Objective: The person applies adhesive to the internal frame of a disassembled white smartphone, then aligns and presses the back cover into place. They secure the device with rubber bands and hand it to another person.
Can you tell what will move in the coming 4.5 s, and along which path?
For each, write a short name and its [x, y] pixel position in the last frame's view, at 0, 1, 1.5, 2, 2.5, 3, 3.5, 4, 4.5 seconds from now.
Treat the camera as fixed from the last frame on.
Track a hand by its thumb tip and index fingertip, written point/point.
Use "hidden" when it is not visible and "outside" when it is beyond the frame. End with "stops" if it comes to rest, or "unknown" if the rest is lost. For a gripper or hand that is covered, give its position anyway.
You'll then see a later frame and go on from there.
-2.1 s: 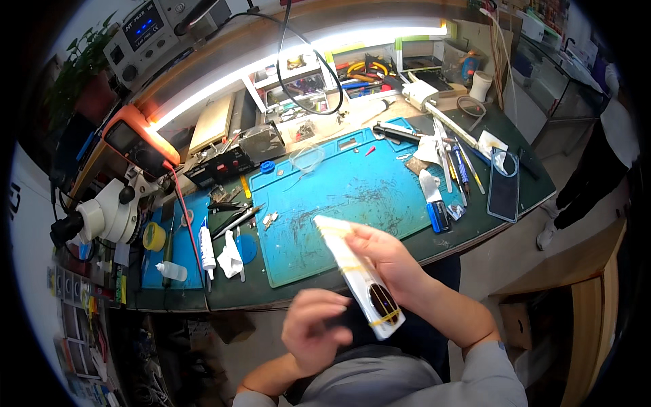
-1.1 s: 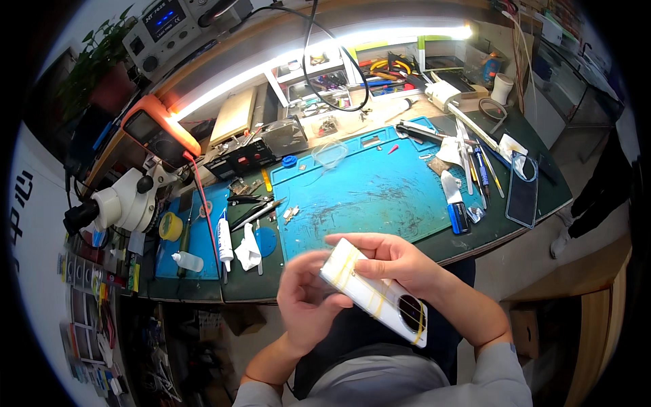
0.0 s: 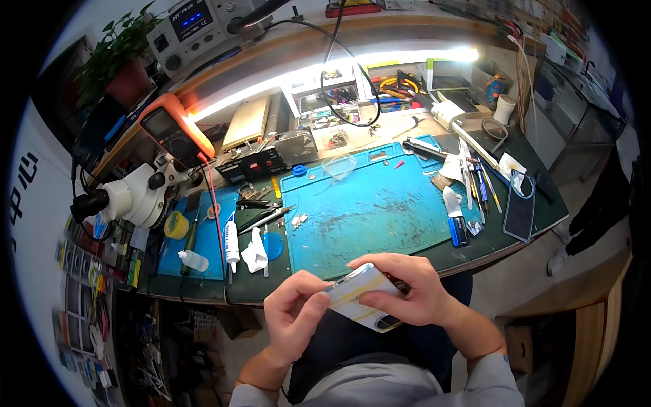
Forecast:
white smartphone with rubber bands: [364, 297] [362, 296] [367, 295] [363, 305] [356, 304] [365, 288] [371, 287] [369, 283] [365, 277]
left hand: [323, 300]/[330, 281] [311, 279]/[320, 272] [312, 286]/[329, 260] [340, 287]/[351, 273] [333, 277]/[339, 266] [333, 258]/[341, 247] [345, 273]/[340, 305] [338, 264]/[339, 302] [369, 288]/[362, 316]
right hand: [366, 299]/[354, 264] [384, 304]/[379, 264] [380, 294]/[380, 265] [368, 308]/[365, 281] [375, 287]/[364, 260] [390, 258]/[369, 259] [377, 263]/[357, 273] [375, 262]/[357, 271] [369, 255]/[353, 266]

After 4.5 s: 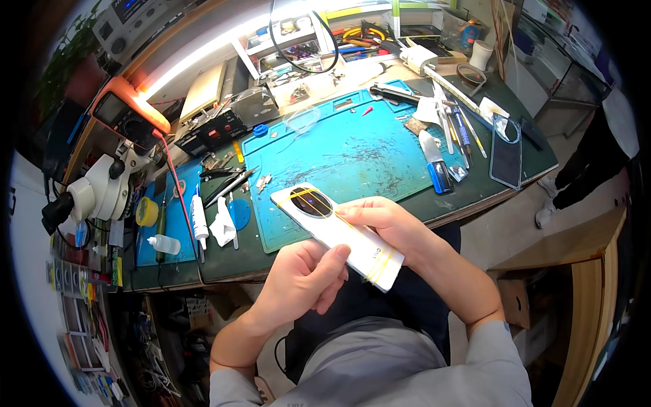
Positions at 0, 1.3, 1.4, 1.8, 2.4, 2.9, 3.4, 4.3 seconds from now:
white smartphone with rubber bands: [339, 235] [356, 247] [366, 249] [492, 343] hidden hidden hidden hidden
left hand: [343, 247]/[340, 281] [373, 267]/[370, 275] [377, 267]/[370, 273] [436, 281]/[437, 249] [417, 189]/[382, 140] [394, 196]/[372, 173] [387, 196]/[365, 175] [383, 225]/[371, 200]
right hand: [341, 211]/[325, 225] [366, 214]/[336, 227] [372, 215]/[341, 226] [478, 284]/[428, 281] unknown

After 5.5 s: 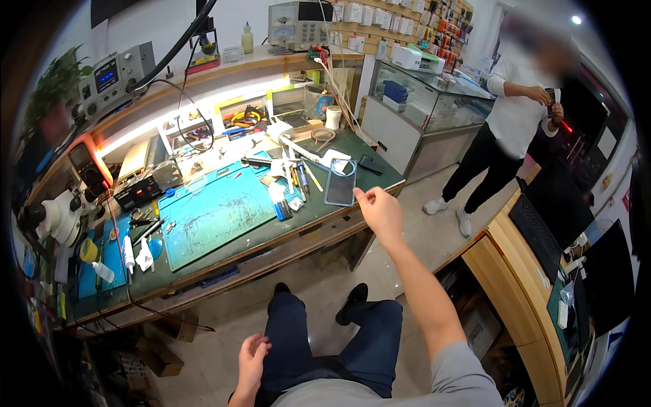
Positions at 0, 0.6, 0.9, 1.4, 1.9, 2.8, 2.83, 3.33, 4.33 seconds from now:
light blue phone back cover: [341, 183] [416, 216] [384, 279] hidden hidden hidden hidden hidden hidden
small crumpled film scrap: [296, 203] [296, 203] [296, 203] [296, 203] [296, 203] [306, 205] [303, 214] [323, 290] hidden
left hand: [264, 345]/[263, 336] [290, 306]/[287, 294] [329, 313]/[329, 300] [274, 331]/[269, 323] [303, 313]/[314, 310] [248, 315]/[246, 302] [250, 311]/[248, 298] [292, 314]/[289, 306] [313, 291]/[324, 289]
right hand: [357, 196]/[368, 204] [405, 237]/[400, 238] [396, 289]/[391, 294] [353, 253]/[353, 257] [299, 329]/[288, 315] [309, 209]/[309, 206] [309, 213]/[307, 211] [328, 293]/[327, 291] [298, 317]/[289, 295]

